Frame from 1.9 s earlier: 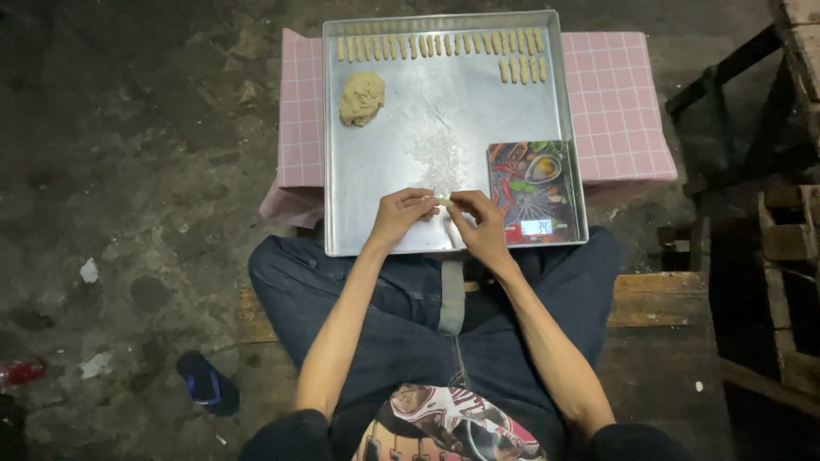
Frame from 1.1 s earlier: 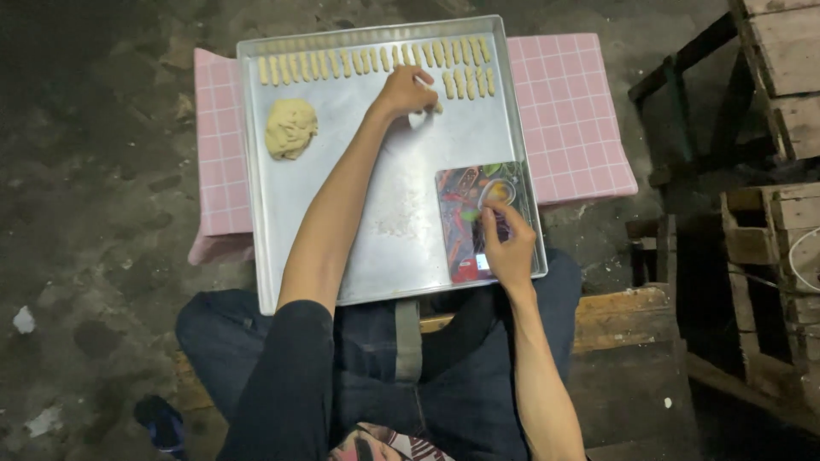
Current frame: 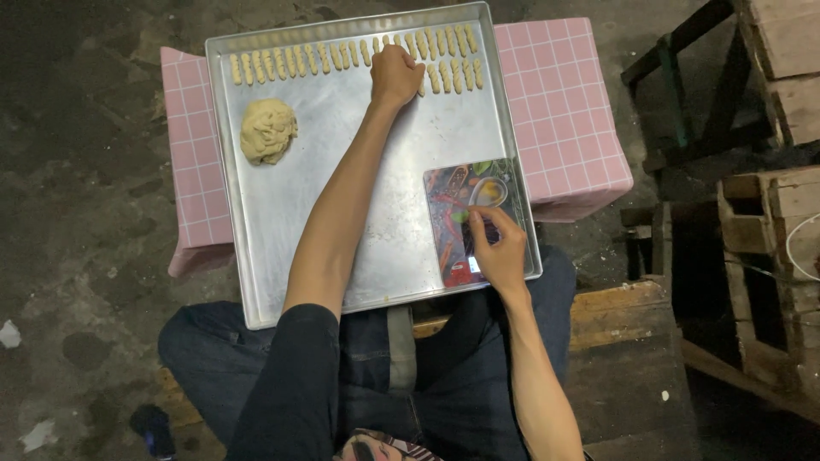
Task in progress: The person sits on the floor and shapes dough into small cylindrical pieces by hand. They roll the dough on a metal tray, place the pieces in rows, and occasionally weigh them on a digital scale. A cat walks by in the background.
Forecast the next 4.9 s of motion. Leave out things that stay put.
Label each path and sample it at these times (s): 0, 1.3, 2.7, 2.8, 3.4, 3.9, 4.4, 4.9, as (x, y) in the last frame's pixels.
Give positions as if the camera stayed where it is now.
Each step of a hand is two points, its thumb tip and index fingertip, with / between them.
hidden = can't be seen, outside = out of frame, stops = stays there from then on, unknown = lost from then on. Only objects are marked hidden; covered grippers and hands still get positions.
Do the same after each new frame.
large dough lump: (268, 131) (273, 137) (309, 279) (313, 282) (321, 290) (313, 282) (208, 271) (210, 268)
small dough ball: hidden hidden hidden hidden (381, 239) (386, 238) (299, 216) (297, 206)
left hand: (420, 66)/(414, 79) (296, 125)/(247, 67) (281, 270)/(318, 258) (289, 274)/(328, 262) (316, 300)/(329, 276) (331, 302)/(320, 268) (225, 280)/(185, 254) (223, 274)/(184, 253)
right hand: (474, 215)/(466, 213) (453, 234)/(446, 230) (295, 290)/(319, 263) (306, 288)/(325, 266) (386, 215)/(363, 248) (376, 225)/(367, 219) (286, 237)/(280, 213) (294, 221)/(293, 217)

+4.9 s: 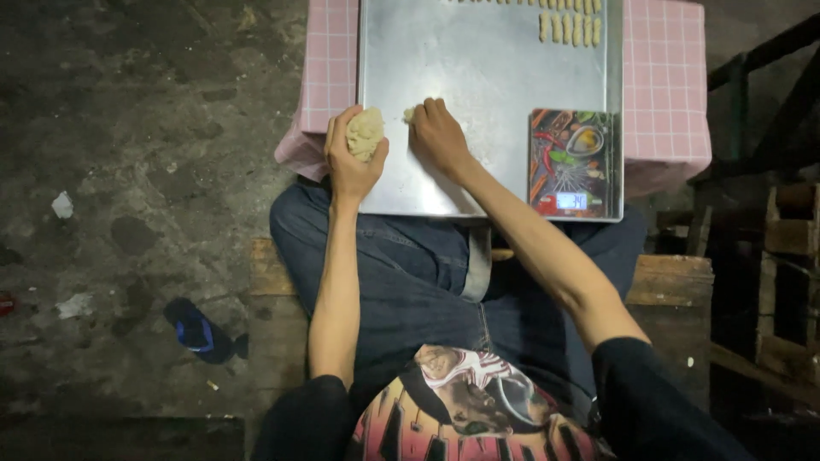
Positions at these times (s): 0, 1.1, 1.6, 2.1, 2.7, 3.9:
large dough lump: (365, 133) hidden hidden (410, 84) (396, 77) (402, 82)
small dough ball: (413, 117) hidden (597, 157) (585, 174) stops

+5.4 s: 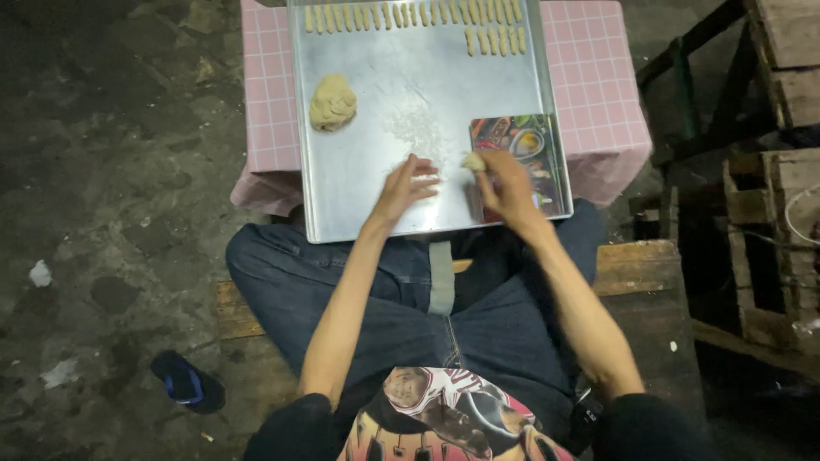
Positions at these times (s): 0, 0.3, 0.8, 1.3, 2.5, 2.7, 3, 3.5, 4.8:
small dough ball: (475, 163) (407, 182) (391, 190) (415, 162) (410, 184) (401, 189) (389, 190) (452, 195) (402, 198)
left hand: (412, 153)/(432, 164) (386, 147)/(423, 168) (371, 146)/(387, 181) (386, 154)/(419, 150) (390, 150)/(431, 165) (370, 156)/(407, 175) (354, 154)/(387, 183) (358, 160)/(411, 150) (381, 154)/(406, 196)
right hand: (478, 174)/(474, 152) (406, 194)/(413, 153) (418, 183)/(420, 164) (439, 168)/(432, 159) (415, 185)/(409, 164) (427, 202)/(415, 161) (461, 164)/(431, 158) (478, 152)/(453, 179) (472, 157)/(432, 169)

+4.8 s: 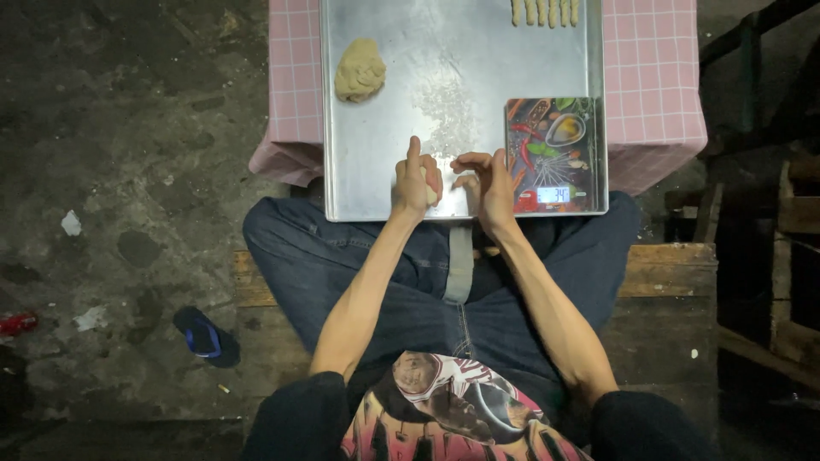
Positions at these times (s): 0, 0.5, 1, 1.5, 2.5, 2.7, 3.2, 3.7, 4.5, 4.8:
small dough ball: (427, 187) (466, 187) (488, 187) (421, 167) (496, 182) (462, 167) (411, 169) (499, 169) (406, 174) (402, 168)
left hand: (408, 139)/(431, 186) (479, 188)/(480, 168) (412, 142)/(446, 143) (390, 133)/(422, 161) (414, 143)/(456, 148) (418, 144)/(457, 146) (390, 132)/(414, 169) (435, 168)/(481, 155) (376, 137)/(405, 165) (377, 131)/(410, 170)
right hand: (505, 149)/(460, 157) (489, 150)/(460, 168) (524, 139)/(496, 178) (516, 150)/(454, 147) (544, 143)/(503, 180) (491, 164)/(454, 153) (509, 150)/(462, 140) (523, 135)/(501, 151) (449, 195)/(418, 162) (492, 151)/(448, 147)

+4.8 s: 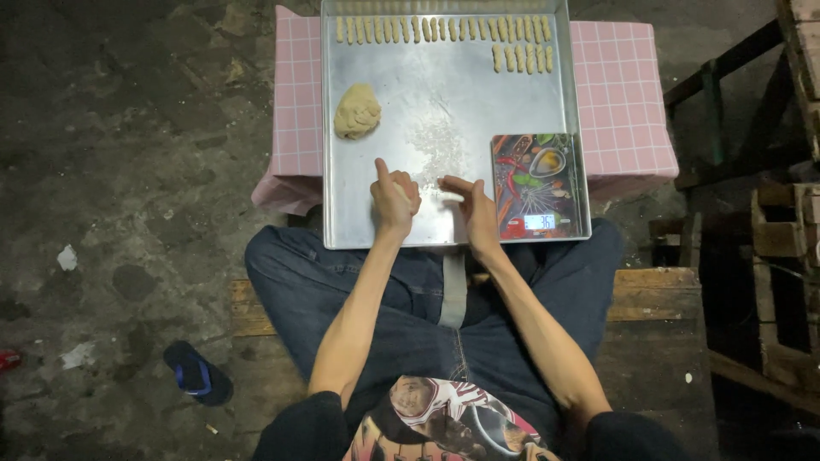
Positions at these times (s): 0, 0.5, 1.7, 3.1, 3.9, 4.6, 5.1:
small dough ball: (401, 195) (499, 210) (474, 204) (426, 189) (426, 186) (425, 183) (519, 198)
left hand: (378, 160)/(408, 196) (421, 178)/(458, 184) (457, 203)/(479, 196) (410, 172)/(445, 185) (417, 167)/(456, 176) (410, 174)/(437, 180) (410, 175)/(454, 181)
right hand: (485, 178)/(444, 175) (520, 164)/(507, 198) (492, 175)/(458, 172) (484, 177)/(445, 177) (465, 191)/(465, 196) (484, 174)/(445, 174) (547, 165)/(522, 189)

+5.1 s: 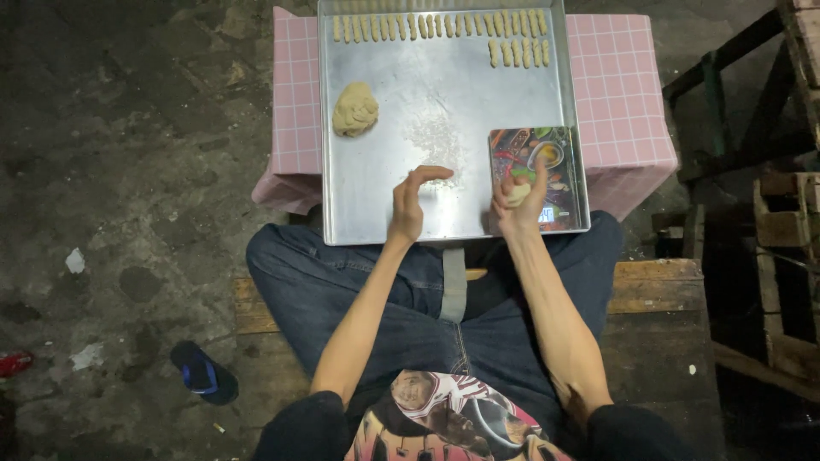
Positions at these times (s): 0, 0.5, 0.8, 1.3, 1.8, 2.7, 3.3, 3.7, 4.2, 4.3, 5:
small dough ball: (516, 193) (440, 196) (394, 198) (478, 193) (477, 198) (475, 206) (468, 195) (396, 203) (475, 203) (489, 200) (414, 210)
left hand: (407, 171)/(450, 177) (408, 167)/(441, 177) (364, 162)/(395, 192) (442, 195)/(473, 171) (438, 171)/(463, 185) (474, 214)/(490, 188) (419, 167)/(457, 175) (361, 167)/(390, 199) (449, 192)/(489, 184) (440, 190)/(480, 183) (388, 172)/(420, 194)
right hand: (544, 160)/(520, 184) (439, 206)/(418, 191) (469, 187)/(437, 178) (505, 166)/(481, 179) (493, 190)/(484, 189) (496, 171)/(464, 176) (483, 190)/(463, 184) (475, 193)/(440, 180) (498, 178)/(465, 174) (510, 173)/(485, 177) (438, 225)/(414, 199)

